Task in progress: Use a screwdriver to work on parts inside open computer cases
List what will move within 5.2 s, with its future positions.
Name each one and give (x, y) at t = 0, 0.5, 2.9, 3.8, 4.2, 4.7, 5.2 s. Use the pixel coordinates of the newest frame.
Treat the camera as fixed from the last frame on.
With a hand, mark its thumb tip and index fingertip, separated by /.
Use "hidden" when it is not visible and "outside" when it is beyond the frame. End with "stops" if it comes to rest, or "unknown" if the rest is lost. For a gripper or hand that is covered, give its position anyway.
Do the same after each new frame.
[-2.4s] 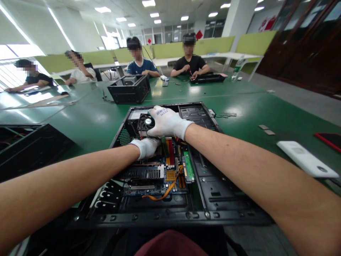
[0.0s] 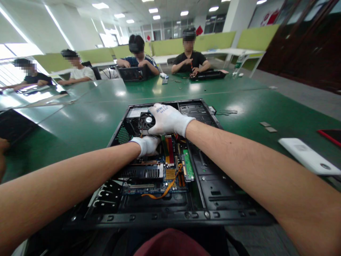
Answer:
large black computer case with blue motherboard: (169, 166) (169, 166) (160, 158) (93, 146) (38, 147) stops
black CPU cooler fan: (147, 122) (148, 120) (127, 147) hidden hidden hidden hidden
left hand: (157, 155)/(163, 142) (158, 155)/(161, 145) (123, 219)/(116, 204) (66, 174)/(61, 158) (94, 170)/(92, 157) (149, 156)/(147, 147) (165, 152)/(162, 146)
right hand: (149, 131)/(151, 117) (145, 131)/(151, 116) (217, 156)/(212, 146) (113, 132)/(121, 132) (103, 144)/(111, 135) (172, 136)/(175, 133) (173, 136)/(174, 134)

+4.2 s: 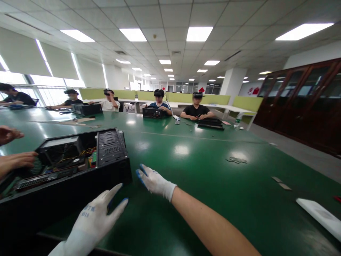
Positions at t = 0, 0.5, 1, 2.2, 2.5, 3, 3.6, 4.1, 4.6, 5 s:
small black computer case with grey power supply: (154, 112) (154, 112) (154, 112) (154, 112) (156, 137) (155, 139) (160, 159) (167, 180) (175, 195) (177, 200)
left hand: (125, 199)/(122, 184) (173, 194)/(168, 184) (185, 193)/(179, 184) (165, 154)/(164, 148) (164, 142)/(162, 136) (164, 142)/(161, 137) (168, 170)/(165, 163) (164, 205)/(164, 194) (151, 204)/(151, 204) (141, 199)/(143, 198)
right hand: (137, 174)/(140, 166) (193, 176)/(192, 173) (194, 177)/(192, 174) (193, 178)/(191, 175) (193, 177)/(191, 175) (193, 177)/(191, 174) (206, 169)/(203, 164) (194, 176)/(193, 184) (196, 209)/(201, 207) (198, 205)/(205, 214)

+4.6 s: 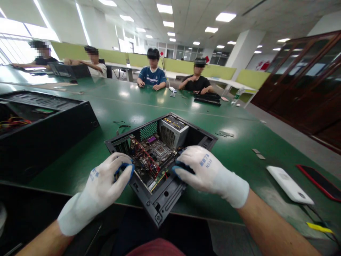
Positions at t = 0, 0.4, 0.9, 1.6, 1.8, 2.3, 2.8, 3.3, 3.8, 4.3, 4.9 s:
small black computer case with grey power supply: (161, 160) (162, 165) (160, 165) (156, 167) stops
left hand: (131, 165)/(132, 165) (121, 161)/(125, 161) (120, 153)/(124, 153) (123, 141)/(122, 139) (150, 143)/(150, 139) (162, 159)/(168, 150) (163, 161)/(169, 151) (162, 160)/(165, 153) (164, 158)/(165, 152) stops
right hand: (175, 170)/(181, 169) (177, 167)/(183, 175) (191, 189)/(190, 160) (175, 204)/(185, 175) (186, 194)/(187, 168) (194, 140)/(192, 136) (189, 142)/(187, 139) (188, 143)/(186, 140) stops

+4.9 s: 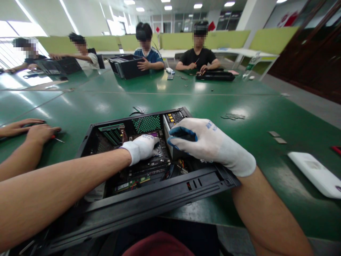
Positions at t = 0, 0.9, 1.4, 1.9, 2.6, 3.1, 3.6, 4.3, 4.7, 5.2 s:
left hand: (156, 152)/(158, 145) (151, 149)/(155, 141) (156, 151)/(154, 146) (156, 152)/(155, 148) (152, 146)/(154, 141) (150, 148)/(152, 141) (154, 151)/(154, 144) (157, 155)/(155, 148) stops

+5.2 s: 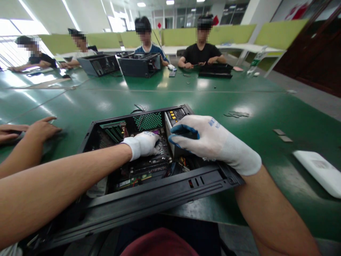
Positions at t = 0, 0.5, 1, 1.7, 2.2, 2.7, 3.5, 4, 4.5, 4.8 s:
large black computer case with blue motherboard: (140, 65) (140, 65) (140, 65) (140, 65) (140, 65) (121, 97) (129, 118) (142, 149) (144, 155) (145, 155)
small black computer case with grey power supply: (148, 167) (148, 167) (145, 168) (110, 171) (41, 174) (8, 139) stops
left hand: (159, 152)/(157, 145) (159, 154)/(158, 143) (163, 155)/(160, 146) (97, 214)/(107, 192) unknown
right hand: (172, 139)/(174, 135) (172, 140)/(174, 135) (195, 133)/(193, 117) unknown

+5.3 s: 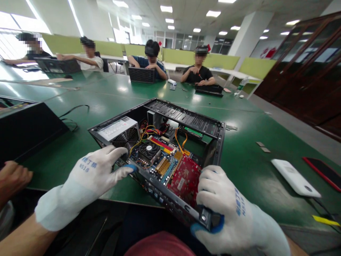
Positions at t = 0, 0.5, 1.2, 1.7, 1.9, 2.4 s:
large black computer case with blue motherboard: (163, 155) (164, 155) (178, 151) (176, 148) (175, 149) (172, 149)
black CPU cooler fan: (149, 150) (149, 150) (149, 150) (149, 150) (154, 138) (154, 134)
left hand: (132, 167)/(126, 153) (131, 166)/(126, 148) (134, 126)/(133, 125) (137, 126)/(134, 115) (137, 126)/(133, 118) (137, 125)/(133, 123)
right hand: (199, 221)/(209, 215) (209, 236)/(198, 187) (124, 221)/(159, 195) (157, 157)/(167, 145) (158, 143)/(163, 132) (158, 142)/(157, 130)

